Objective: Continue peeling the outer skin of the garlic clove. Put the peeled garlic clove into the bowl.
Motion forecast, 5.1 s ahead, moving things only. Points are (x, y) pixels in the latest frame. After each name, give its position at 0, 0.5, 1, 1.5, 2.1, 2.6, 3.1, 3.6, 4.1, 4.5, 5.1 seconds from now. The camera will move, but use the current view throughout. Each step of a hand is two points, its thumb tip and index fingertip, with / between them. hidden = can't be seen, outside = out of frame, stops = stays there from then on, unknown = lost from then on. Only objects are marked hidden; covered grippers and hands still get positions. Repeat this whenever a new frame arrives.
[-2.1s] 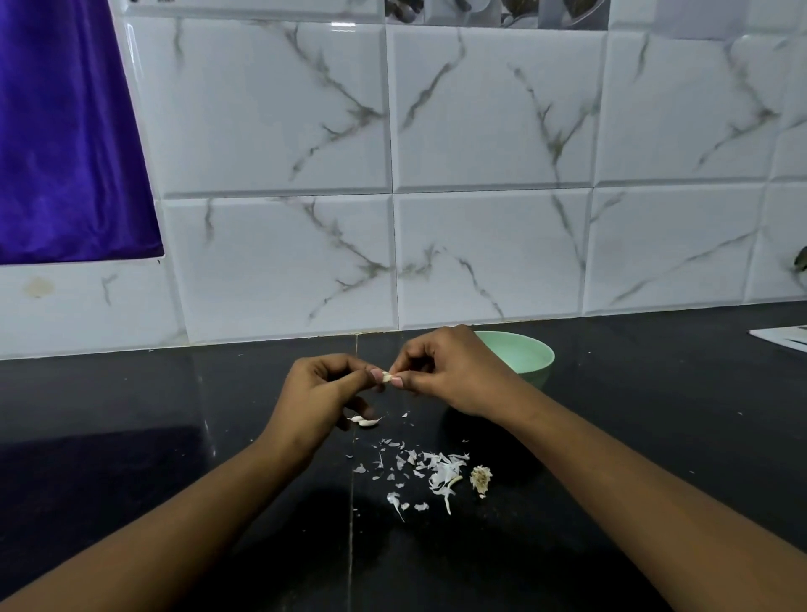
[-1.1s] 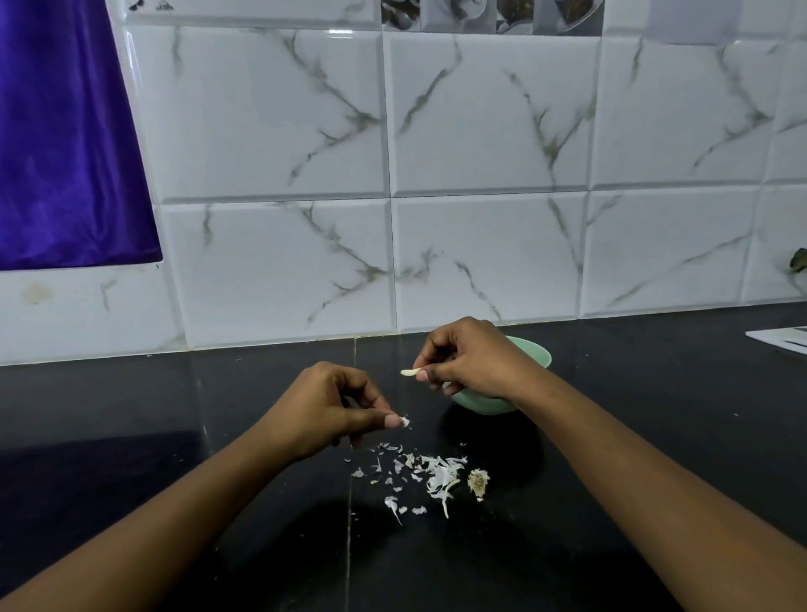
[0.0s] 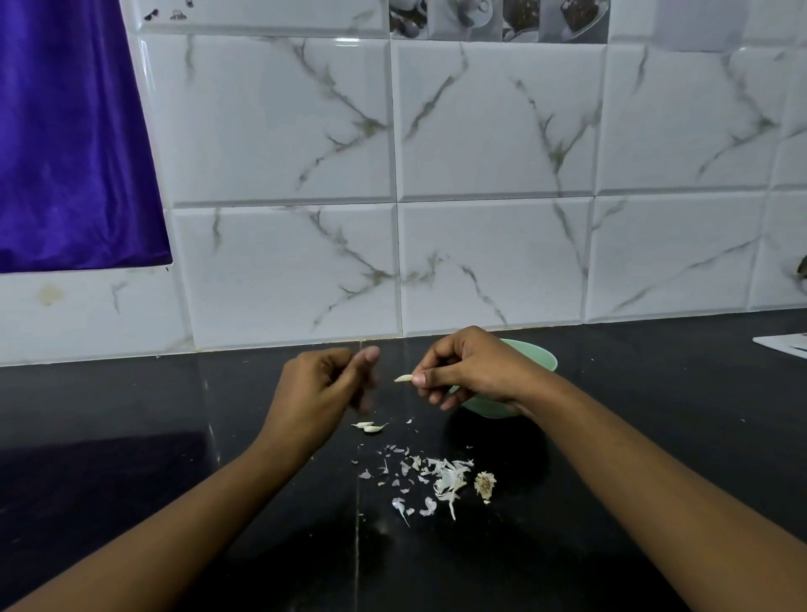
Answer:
slender garlic clove: (405, 379) (392, 374) (397, 386) (401, 376) (473, 319) hidden hidden hidden hidden hidden hidden
small garlic clove: (373, 429) (373, 429) (373, 429) (373, 429) (373, 429) (373, 429) (371, 430) (382, 403) (388, 400) (393, 407) (390, 380)
left hand: (381, 357)/(379, 379) (395, 384)/(398, 381) (400, 392)/(402, 400) (389, 381)/(397, 384) (355, 353)/(369, 338) (367, 379)/(356, 400) (349, 410)/(364, 380) (380, 401)/(380, 401) (386, 398)/(382, 404) (393, 408)/(387, 411) (389, 396)/(393, 393)
right hand: (410, 383)/(414, 386) (428, 332)/(441, 365) (395, 378)/(399, 389) (407, 355)/(413, 369) (487, 321)/(471, 315) (432, 355)/(429, 344) (375, 432)/(379, 423) (384, 404)/(385, 403) (389, 407)/(394, 400) (392, 415)/(397, 409) (386, 382)/(390, 386)

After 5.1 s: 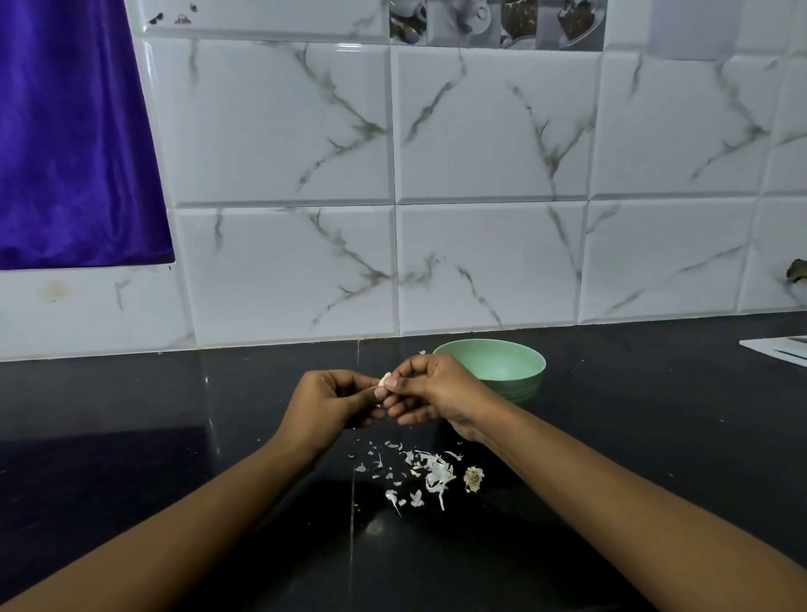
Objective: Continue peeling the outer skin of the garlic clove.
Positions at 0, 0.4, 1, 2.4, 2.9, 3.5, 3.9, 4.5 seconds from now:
small garlic clove: (385, 380) (386, 385) (388, 379) (396, 371) (402, 393) (394, 398) (383, 384) (378, 366)
thin unpeeled garlic clove: hidden hidden hidden (388, 387) (362, 422) stops
left hand: (384, 394)/(388, 392) (389, 390)/(391, 395) (381, 384)/(386, 388) (381, 391)/(381, 389) (347, 417)/(368, 404) (390, 394)/(392, 391) (377, 379)/(381, 380) (375, 366)/(368, 361)
right hand: (382, 381)/(386, 385) (387, 383)/(390, 386) (389, 375)/(393, 378) (397, 366)/(397, 377) (401, 399)/(401, 390) (392, 412)/(399, 396) (402, 398)/(406, 396) (384, 374)/(384, 364)

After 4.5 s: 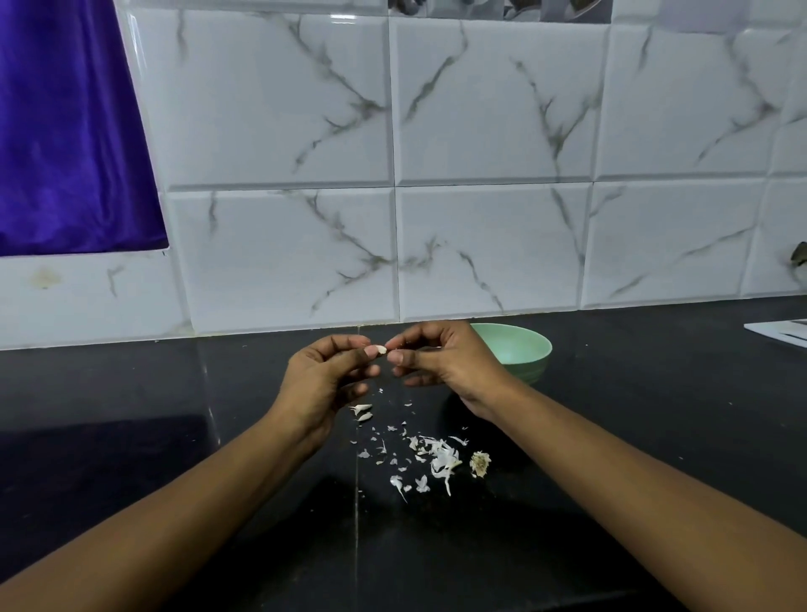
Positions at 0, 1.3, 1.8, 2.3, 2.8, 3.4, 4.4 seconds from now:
small garlic clove: (381, 350) (388, 356) (396, 367) (393, 356) (397, 366) (389, 357) (398, 358)
left hand: (377, 350)/(370, 345) (382, 358)/(385, 363) (394, 367)/(395, 377) (387, 363)/(388, 371) (392, 368)/(392, 379) (387, 360)/(388, 372) (392, 363)/(396, 370)
right hand: (387, 358)/(386, 347) (389, 357)/(388, 358) (399, 362)/(398, 369) (401, 354)/(398, 367) (399, 363)/(401, 368) (397, 376)/(405, 398) (397, 353)/(396, 358)

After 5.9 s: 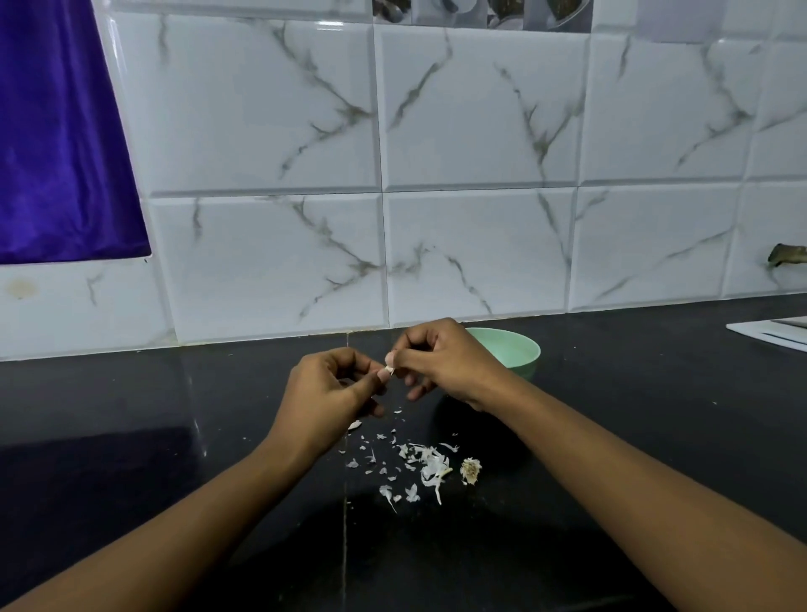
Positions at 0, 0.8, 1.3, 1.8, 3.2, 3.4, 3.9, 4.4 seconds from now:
right hand: (384, 358)/(390, 369) (385, 367)/(379, 354) (385, 365)/(383, 359) (397, 355)/(385, 346) (387, 369)/(380, 345) (383, 357)/(384, 351) (387, 363)/(385, 356) (389, 340)/(388, 352)

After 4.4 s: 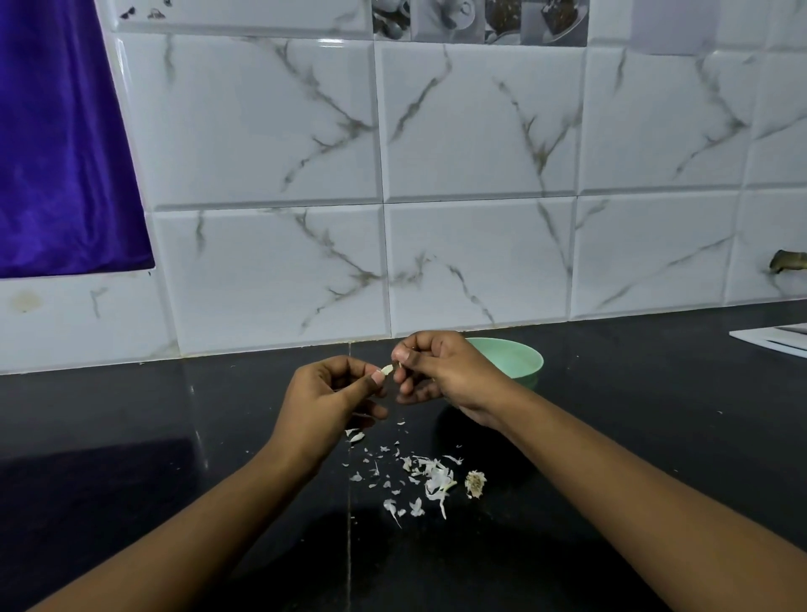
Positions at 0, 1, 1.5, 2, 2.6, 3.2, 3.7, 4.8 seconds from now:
right hand: (391, 352)/(391, 364) (390, 374)/(389, 374) (380, 365)/(383, 382) (400, 369)/(395, 353) (393, 374)/(388, 368) (402, 355)/(409, 378) (405, 382)/(415, 366) (393, 381)/(392, 372)

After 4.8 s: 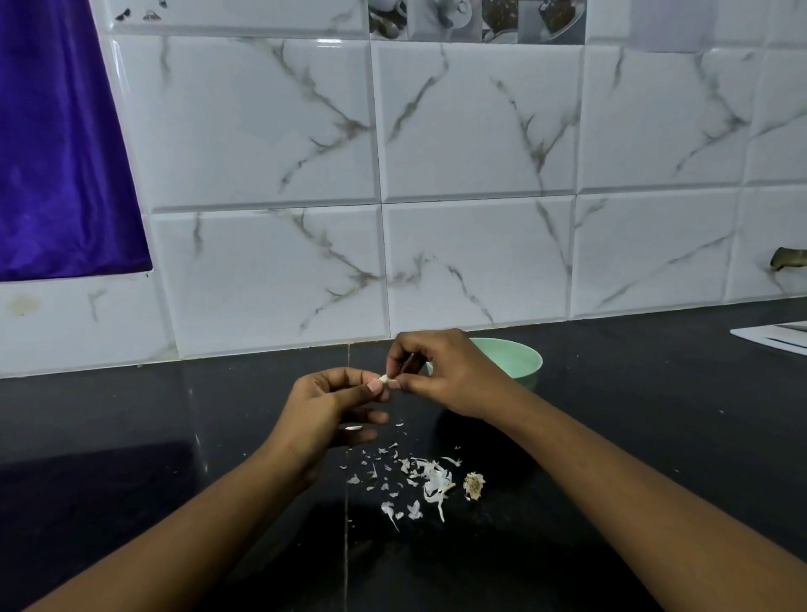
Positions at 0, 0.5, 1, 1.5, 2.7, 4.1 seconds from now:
left hand: (379, 384)/(384, 389) (383, 388)/(379, 390) (383, 389)/(381, 393) (394, 394)/(389, 394) (376, 378)/(379, 381) (379, 380)/(385, 378)
right hand: (391, 383)/(390, 373) (381, 391)/(380, 361) (384, 390)/(374, 361) (388, 403)/(379, 367) (388, 386)/(378, 372) (392, 368)/(392, 366)

